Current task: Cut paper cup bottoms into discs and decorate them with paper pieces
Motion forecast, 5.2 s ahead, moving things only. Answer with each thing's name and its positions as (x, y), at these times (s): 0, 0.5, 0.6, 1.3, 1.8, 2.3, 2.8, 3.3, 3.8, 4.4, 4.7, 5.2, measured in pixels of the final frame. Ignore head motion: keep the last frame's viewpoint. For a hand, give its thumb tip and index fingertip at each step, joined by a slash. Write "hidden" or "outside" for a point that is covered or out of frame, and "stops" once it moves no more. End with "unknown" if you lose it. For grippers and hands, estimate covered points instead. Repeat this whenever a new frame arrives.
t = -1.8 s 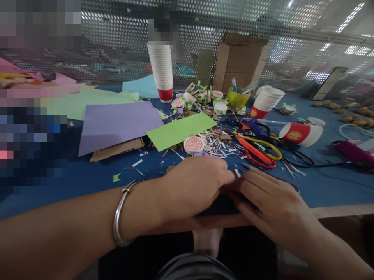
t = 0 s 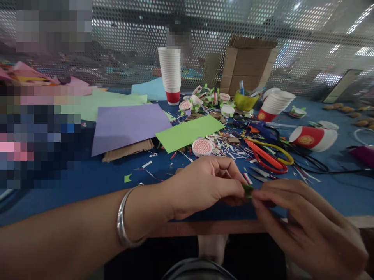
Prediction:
dark-handled thread snips: (262, 175) (262, 175) (262, 175) (262, 175) (262, 175) (262, 175) (262, 175) (262, 175) (262, 175) (262, 175) (262, 175) (283, 181)
stack of small green paper pieces: (248, 191) (245, 190) (246, 190) (248, 187) (246, 187) (247, 188) (248, 188) (245, 192) (245, 187) (256, 191) (248, 189) (234, 157)
left hand: (251, 197)/(246, 189) (244, 195)/(247, 190) (243, 193)/(246, 188) (248, 196)/(246, 184) (241, 193)/(243, 187) (233, 198)/(244, 202) (252, 188)/(248, 190) (254, 189)/(249, 190) (249, 178)/(248, 183) (254, 193)/(256, 196) (247, 189)/(252, 191) (238, 157)/(232, 152)
right hand: (259, 198)/(254, 197) (255, 197)/(251, 199) (253, 198)/(249, 198) (256, 193)/(255, 193) (252, 193)/(252, 196) (252, 195)/(252, 202) (252, 193)/(251, 194) (253, 198)/(250, 194) (255, 201)/(251, 196) (255, 199)/(258, 206) (257, 197)/(257, 200) (277, 185)/(276, 182)

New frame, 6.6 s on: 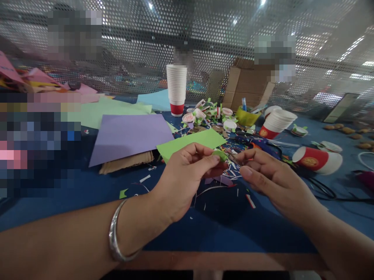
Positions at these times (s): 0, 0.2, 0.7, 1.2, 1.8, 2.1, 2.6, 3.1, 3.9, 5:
dark-handled thread snips: (235, 159) (236, 162) (238, 165) (240, 168) (238, 168) (239, 169) (252, 168) (286, 209) (289, 215) (291, 217)
stack of small green paper pieces: (220, 156) (223, 159) (227, 163) (229, 166) (229, 167) (230, 168) (231, 179) (233, 213) (230, 211) (230, 211)
red-patterned paper cup disc: (207, 166) (207, 166) (207, 166) (207, 166) (207, 166) (207, 166) (207, 166) (207, 166) (204, 163) (223, 155)
left hand: (222, 155)/(214, 156) (225, 158)/(217, 160) (230, 162)/(220, 163) (234, 166)/(224, 166) (237, 165)/(225, 167) (237, 167)/(227, 170) (239, 177)/(231, 180) (235, 211)/(247, 199) (208, 172)/(208, 161) (229, 159)/(220, 148)
right hand: (239, 166)/(235, 166) (238, 168)/(234, 168) (240, 171)/(238, 174) (243, 171)/(242, 178) (243, 174)/(241, 178) (243, 175)/(242, 181) (256, 179)/(255, 178) (274, 210)/(271, 196) (282, 217)/(279, 202) (266, 161)/(261, 158)

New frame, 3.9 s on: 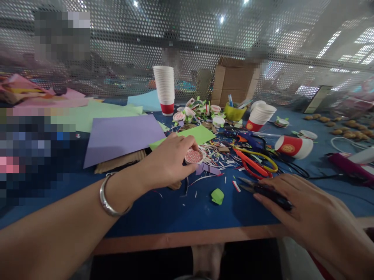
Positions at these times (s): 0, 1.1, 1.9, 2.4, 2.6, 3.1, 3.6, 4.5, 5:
red-patterned paper cup disc: (193, 156) (207, 147) (199, 138) (200, 138) (198, 138) (192, 135) (194, 137) (195, 141) (195, 141)
blue hot glue gun: (252, 141) (252, 141) (252, 141) (252, 141) (252, 141) (252, 122) (256, 108) (247, 128) (247, 131)
left hand: (197, 164)/(196, 154) (212, 149)/(205, 141) (204, 139)/(196, 133) (206, 140)/(196, 133) (205, 139)/(194, 133) (198, 135)/(189, 129) (190, 135)/(187, 130) (192, 135)/(195, 132) (192, 135)/(195, 132)
right hand: (261, 195)/(259, 185) (243, 149)/(242, 148) (250, 162)/(252, 164) (254, 150)/(255, 151) (251, 142)/(255, 142) (256, 125)/(259, 131) (256, 113)/(253, 119) (236, 147)/(232, 150) (236, 147)/(230, 148)

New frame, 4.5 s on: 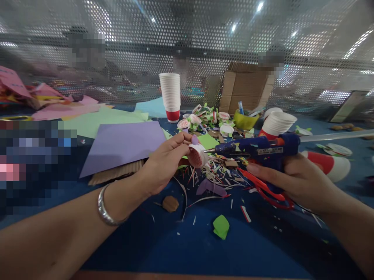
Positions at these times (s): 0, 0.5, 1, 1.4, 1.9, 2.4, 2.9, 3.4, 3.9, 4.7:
blue hot glue gun: (262, 149) (261, 152) (262, 152) (263, 153) (264, 154) (272, 152) (266, 156) (265, 157) (265, 158) hidden
left hand: (194, 148)/(197, 146) (194, 149)/(198, 146) (194, 150)/(197, 145) (193, 149)/(197, 145) (193, 150)/(196, 144) (192, 144)/(190, 144) stops
right hand: (247, 168)/(242, 170) (246, 167)/(239, 165) (246, 168)/(246, 173) (246, 168)/(239, 166) (247, 168)/(246, 172) (249, 165)/(243, 168) (250, 170)/(248, 178) (250, 171)/(250, 179) (253, 170)/(251, 180) unknown

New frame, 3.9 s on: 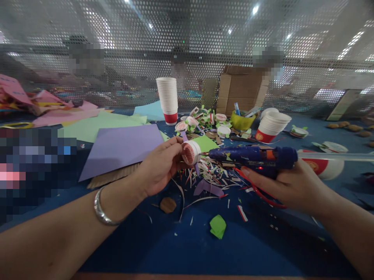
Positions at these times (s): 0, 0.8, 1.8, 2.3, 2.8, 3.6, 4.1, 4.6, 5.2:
red-patterned paper cup disc: (191, 152) (190, 150) (193, 160) (194, 158) (195, 158) (195, 160) (198, 162) (205, 164) (207, 165)
blue hot glue gun: (256, 157) hidden (264, 150) (260, 161) stops
small green paper piece: hidden hidden hidden hidden hidden hidden (214, 204) (224, 172) (222, 172)
left hand: (188, 146)/(187, 148) (188, 144)/(187, 146) (191, 150)/(198, 152) (188, 149)/(199, 146) (191, 150)/(200, 146) (194, 154)/(199, 159) (198, 156)/(203, 157) (205, 159)/(208, 159) (206, 160)/(207, 159)

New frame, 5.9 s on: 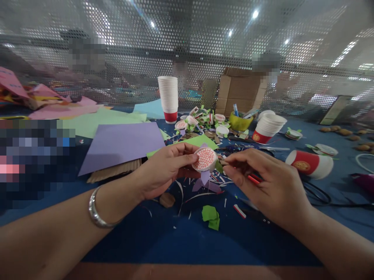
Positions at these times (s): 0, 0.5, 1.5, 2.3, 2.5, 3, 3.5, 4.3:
red-patterned paper cup disc: (205, 159) (208, 163) (207, 160) (201, 155) (201, 155) (199, 160) (206, 170) (209, 170)
small green paper piece: (219, 166) (221, 167) (221, 170) (211, 166) (211, 166) (203, 174) (216, 185) (221, 184)
small green paper piece: hidden hidden hidden hidden (210, 208) (218, 177) (222, 163) (220, 165)
left hand: (204, 155)/(204, 154) (206, 157)/(205, 155) (204, 156)/(205, 154) (198, 152)/(202, 149) (198, 152)/(202, 149) (202, 156)/(205, 152) (209, 165)/(213, 164) (212, 167)/(214, 167)
right hand: (226, 170)/(225, 165) (220, 169)/(226, 177) (222, 169)/(224, 172) (214, 214)/(216, 213) (214, 209)/(216, 214) (225, 182)/(218, 181) (232, 171)/(224, 166) (232, 175)/(224, 166)

